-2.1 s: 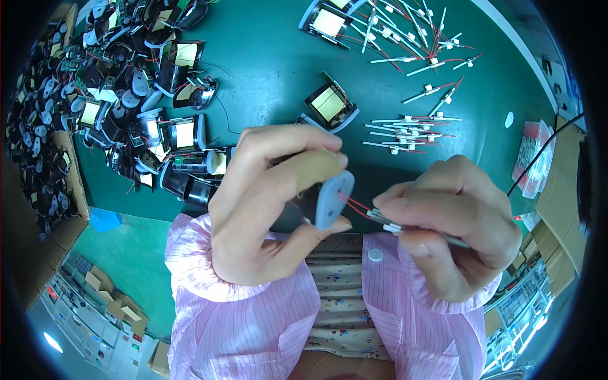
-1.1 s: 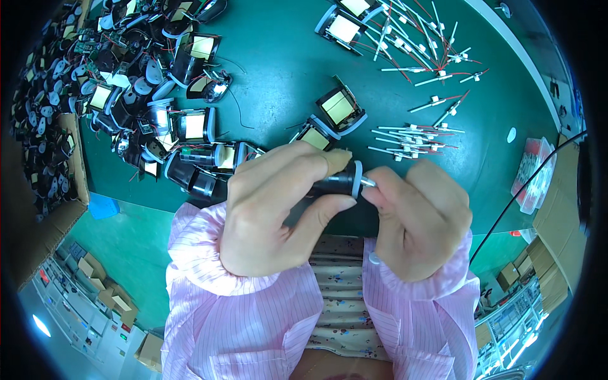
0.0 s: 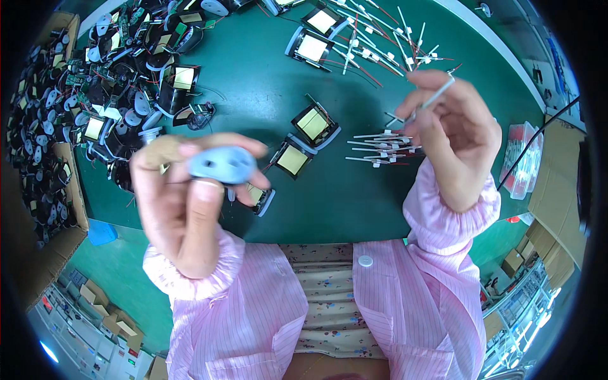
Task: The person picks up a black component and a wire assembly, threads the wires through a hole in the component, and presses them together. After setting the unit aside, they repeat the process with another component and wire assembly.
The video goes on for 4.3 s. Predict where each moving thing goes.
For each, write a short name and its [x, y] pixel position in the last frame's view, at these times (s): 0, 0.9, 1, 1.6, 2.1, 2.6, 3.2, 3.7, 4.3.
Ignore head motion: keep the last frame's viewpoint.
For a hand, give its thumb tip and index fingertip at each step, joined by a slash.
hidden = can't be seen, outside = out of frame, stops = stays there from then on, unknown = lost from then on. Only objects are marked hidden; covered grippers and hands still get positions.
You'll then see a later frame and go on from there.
black component with grey end cap: [221, 167] [288, 166] [285, 166] [281, 167] [295, 171] [318, 215] [319, 221] [315, 228] [318, 227]
white rod assembly with red wires: [420, 109] [380, 205] [387, 204] [406, 202] [424, 202] [428, 226] [414, 246] [413, 255] [409, 255]
left hand: [208, 181]/[186, 124] [324, 217]/[326, 205] [324, 215]/[327, 205] [329, 212]/[326, 193] [330, 213]/[335, 184] [351, 242]/[319, 186] [355, 240]/[331, 198] [355, 252]/[321, 207] [355, 251]/[325, 205]
right hand: [419, 113]/[413, 90] [382, 210]/[372, 190] [384, 211]/[370, 179] [353, 210]/[362, 198] [372, 209]/[375, 198] [374, 217]/[381, 208] [363, 222]/[373, 214] [362, 232]/[377, 224] [371, 232]/[379, 223]

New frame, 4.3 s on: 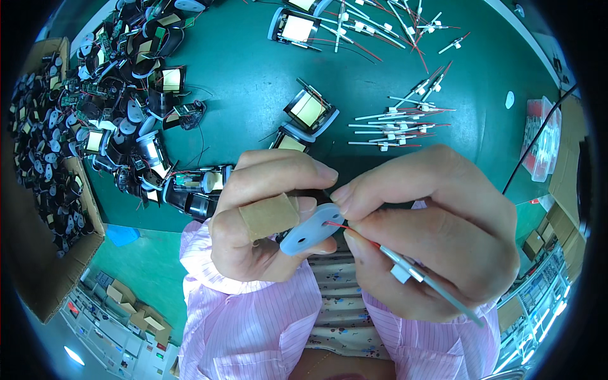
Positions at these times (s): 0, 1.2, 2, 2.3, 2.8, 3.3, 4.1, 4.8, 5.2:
black component with grey end cap: [308, 227] [316, 201] [325, 187] [330, 181] hidden hidden hidden hidden hidden
white rod assembly with red wires: [404, 267] [371, 215] [351, 186] [359, 178] hidden hidden hidden hidden hidden
black component with grey end cap: [186, 115] [186, 115] [186, 115] [186, 115] [186, 115] [195, 127] [275, 156] [289, 202] [288, 214]
white rod assembly with red wires: hidden hidden hidden hidden hidden [410, 35] [403, 194] [380, 193] [396, 204]
left hand: [351, 253]/[305, 206] [343, 238]/[329, 156] [329, 215]/[322, 178] [326, 199]/[322, 158] [178, 133]/[186, 99] [175, 136]/[187, 107] [276, 161]/[294, 109] [330, 210]/[327, 205] [324, 220]/[321, 206]
right hand: [365, 233]/[369, 228] [363, 229]/[358, 188] [358, 205]/[367, 192] [369, 186]/[361, 176] outside [422, 41]/[424, 35] [392, 212]/[381, 206] [348, 212]/[343, 193] [359, 215]/[358, 203]

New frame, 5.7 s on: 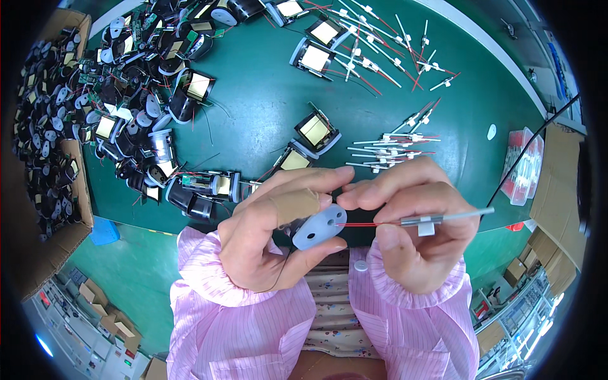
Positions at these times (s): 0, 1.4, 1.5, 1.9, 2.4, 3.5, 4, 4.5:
black component with grey end cap: [312, 226] [314, 227] [312, 227] [310, 224] [308, 212] [390, 82] hidden hidden
white rod assembly with red wires: [425, 222] [385, 264] [373, 269] [352, 242] [353, 216] [433, 92] hidden hidden
black component with grey end cap: [182, 105] [182, 105] [182, 105] [182, 105] [182, 105] hidden [161, 102] [207, 170]
left hand: [348, 243]/[326, 197] [342, 256]/[318, 198] [345, 254]/[323, 199] [329, 233]/[326, 192] [319, 249]/[308, 183] [208, 120]/[180, 90] [153, 101]/[152, 87] [216, 145]/[199, 127]
right hand: [381, 230]/[386, 213] [351, 238]/[366, 224] [342, 239]/[353, 226] [352, 260]/[350, 229] [366, 229]/[370, 203] [437, 106]/[433, 104] [422, 107]/[417, 99] [397, 138]/[395, 123]

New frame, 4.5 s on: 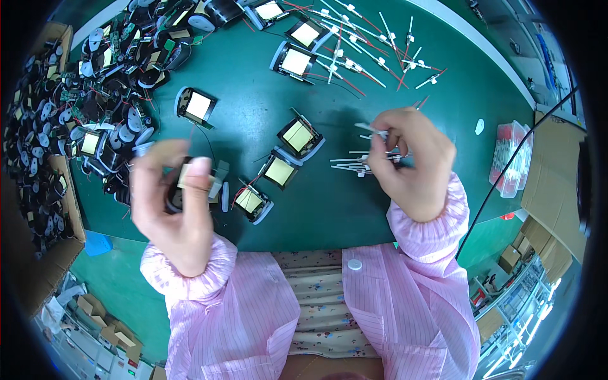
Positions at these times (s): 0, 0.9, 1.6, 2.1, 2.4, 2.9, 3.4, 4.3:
black component with grey end cap: [190, 185] [257, 204] [257, 214] [248, 211] [270, 203] [291, 235] stops
white rod assembly with red wires: [383, 133] [344, 209] [363, 225] [388, 172] [404, 177] [403, 254] [383, 263] [374, 273]
left hand: [197, 160]/[179, 143] [306, 235]/[304, 198] [300, 235]/[304, 224] [266, 200]/[263, 181] [295, 217]/[279, 174] [311, 229]/[284, 216] [306, 226]/[282, 220] [294, 222]/[280, 222]
right hand: [381, 140]/[378, 125] [355, 211]/[345, 198] [328, 234]/[324, 225] [351, 189]/[345, 176] [369, 190]/[361, 180] [349, 244]/[360, 236] [328, 244]/[346, 234] [327, 250]/[349, 237]

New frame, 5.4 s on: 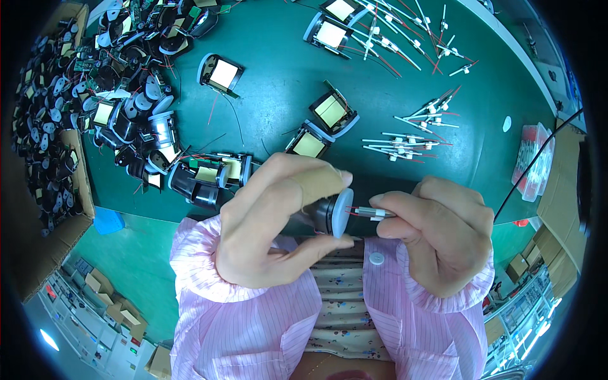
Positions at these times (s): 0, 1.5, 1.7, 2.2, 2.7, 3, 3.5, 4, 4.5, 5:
black component with grey end cap: [222, 73] [222, 77] [194, 104] [302, 159] [331, 165] [326, 168] [315, 169] [313, 173] [337, 198] [344, 200]
white rod assembly with red wires: hidden hidden [425, 115] [444, 164] [404, 187] [402, 188] [406, 187] [408, 201] [451, 204] [444, 228]
left hand: [340, 231]/[343, 184] [215, 74]/[202, 68] [187, 105]/[171, 76] [318, 185]/[339, 183] [364, 198]/[365, 183] [352, 195]/[362, 186] [343, 208]/[353, 196] [343, 207]/[354, 195] [350, 204]/[348, 166] [356, 198]/[349, 173]
right hand: [372, 233]/[391, 203] [452, 108]/[449, 102] [434, 125]/[431, 114] [452, 166]/[453, 146] [399, 199]/[415, 183] [395, 204]/[411, 188] [375, 218]/[387, 189] [370, 208]/[373, 196] [404, 209]/[409, 195] [394, 217]/[406, 205]

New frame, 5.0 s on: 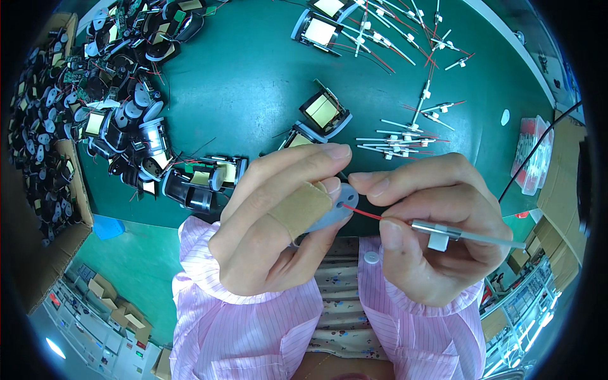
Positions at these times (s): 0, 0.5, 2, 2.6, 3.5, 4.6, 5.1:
black component with grey end cap: [333, 206] [331, 205] [313, 215] [319, 195] [328, 194] hidden hidden
white rod assembly with red wires: [438, 235] [419, 239] [367, 234] [356, 193] [360, 190] hidden hidden
black component with green circuit board: hidden hidden hidden hidden hidden [293, 117] [277, 123]
white rod assembly with red wires: [426, 93] [426, 93] [426, 93] [426, 93] [426, 93] [423, 87] [440, 133]
left hand: [348, 202]/[336, 180] [342, 200]/[329, 182] [329, 200]/[302, 189] [325, 205]/[328, 166] [334, 215]/[322, 171] [235, 87]/[275, 60] [284, 129]/[277, 83]
right hand: [385, 224]/[397, 212] [362, 218]/[377, 204] [330, 222]/[357, 183] [359, 207]/[361, 178] [360, 200]/[366, 189] [421, 93]/[431, 95] [434, 140]/[427, 123]

